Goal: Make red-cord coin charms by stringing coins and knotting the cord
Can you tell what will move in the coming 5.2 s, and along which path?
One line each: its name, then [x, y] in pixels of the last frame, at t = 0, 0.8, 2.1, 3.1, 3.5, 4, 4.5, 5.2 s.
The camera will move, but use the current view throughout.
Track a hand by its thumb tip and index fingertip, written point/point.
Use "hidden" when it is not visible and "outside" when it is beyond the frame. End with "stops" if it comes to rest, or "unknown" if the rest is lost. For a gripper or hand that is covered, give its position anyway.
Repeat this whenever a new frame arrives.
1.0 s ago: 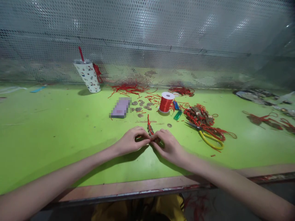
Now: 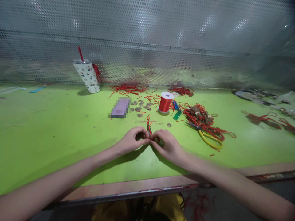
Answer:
left hand: [150, 140]/[148, 139] [148, 135]/[146, 137] [148, 129]/[145, 128] [150, 129]/[147, 126] [151, 131]/[149, 134] [150, 126]/[148, 130] [152, 125]/[149, 130] [152, 122]/[149, 127]
right hand: [151, 141]/[151, 142] [151, 141]/[151, 139] [148, 146]/[148, 148] [149, 133]/[151, 135] [150, 132]/[155, 134] [153, 141]/[155, 143] [157, 134]/[160, 140] [156, 130]/[162, 140]

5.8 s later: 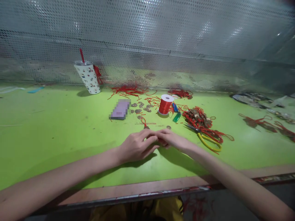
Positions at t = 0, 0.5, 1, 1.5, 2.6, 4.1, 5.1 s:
red-cord coin charm: [147, 128] [149, 133] stops
left hand: [156, 146]/[158, 144] [128, 102]/[124, 95] [121, 101]/[121, 99] [119, 106]/[121, 103] [114, 104]/[114, 103] [121, 100]/[121, 96] [117, 103]/[121, 100]

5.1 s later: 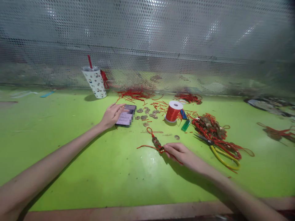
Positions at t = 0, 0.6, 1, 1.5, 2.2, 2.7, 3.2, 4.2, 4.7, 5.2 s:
left hand: [123, 109]/[127, 105] [122, 108]/[121, 102] [123, 120]/[122, 109] [122, 113]/[121, 108] [147, 132]/[148, 131] [156, 149]/[155, 150] [162, 148]/[155, 149] [160, 135]/[155, 138] [160, 135]/[155, 138] [160, 132]/[155, 136]
right hand: [162, 145]/[169, 158] [162, 145]/[169, 158] [162, 144]/[169, 158] [162, 145]/[170, 157] [162, 144]/[168, 157] [162, 145]/[166, 156] [161, 147]/[164, 156] [159, 148]/[166, 158] [160, 152]/[161, 157] unknown

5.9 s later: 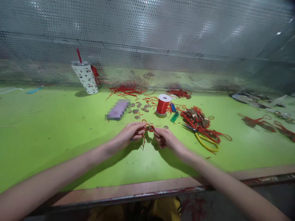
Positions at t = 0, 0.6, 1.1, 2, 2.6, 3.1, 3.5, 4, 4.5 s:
left hand: [150, 123]/[144, 130] [150, 138]/[156, 136] [150, 136]/[156, 135] [149, 125]/[141, 131] [151, 136]/[151, 137] [150, 133]/[151, 129] [151, 132]/[151, 131] [150, 134]/[155, 134] [150, 135]/[152, 137]
right hand: [151, 129]/[160, 138] [151, 137]/[155, 140] [151, 136]/[155, 141] [150, 136]/[155, 140] [150, 134]/[156, 139] [149, 131]/[152, 138] [149, 131]/[151, 139] [149, 133]/[151, 141] [148, 138]/[150, 143]

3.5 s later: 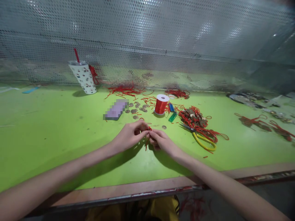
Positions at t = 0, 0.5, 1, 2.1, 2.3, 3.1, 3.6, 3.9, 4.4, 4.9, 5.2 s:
left hand: [149, 132]/[149, 131] [148, 134]/[153, 134] [148, 135]/[150, 137] [146, 136]/[147, 137] [146, 137]/[147, 137] [145, 136]/[143, 140] [146, 138]/[145, 139] [146, 138]/[144, 139] [144, 137]/[143, 139] [146, 139]/[145, 139] [147, 138]/[146, 138]
right hand: [147, 131]/[149, 139] [146, 133]/[149, 141] [146, 138]/[148, 143] [148, 138]/[149, 140] [148, 138]/[148, 140] [145, 136]/[145, 141] [145, 135]/[146, 140] [145, 134]/[146, 141] [144, 138]/[146, 141] stops

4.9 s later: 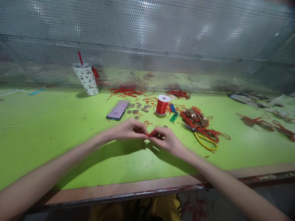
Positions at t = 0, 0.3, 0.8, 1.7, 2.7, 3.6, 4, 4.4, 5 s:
red-cord coin charm: [148, 133] [150, 133] [150, 132] [150, 131] [152, 131] [151, 131] [153, 130] stops
left hand: [148, 138]/[147, 138] [149, 137]/[148, 137] [150, 137]/[148, 135] [147, 133]/[151, 133] [146, 135]/[149, 136] [147, 137]/[150, 138] [146, 137]/[151, 137] [146, 137]/[152, 137] [146, 131]/[151, 130]
right hand: [148, 138]/[149, 140] [148, 138]/[150, 139] [148, 136]/[151, 134] [150, 132]/[151, 132] [157, 128]/[156, 127] [155, 124]/[154, 134] [150, 130]/[152, 143] [150, 135]/[149, 144] [148, 132]/[147, 138]

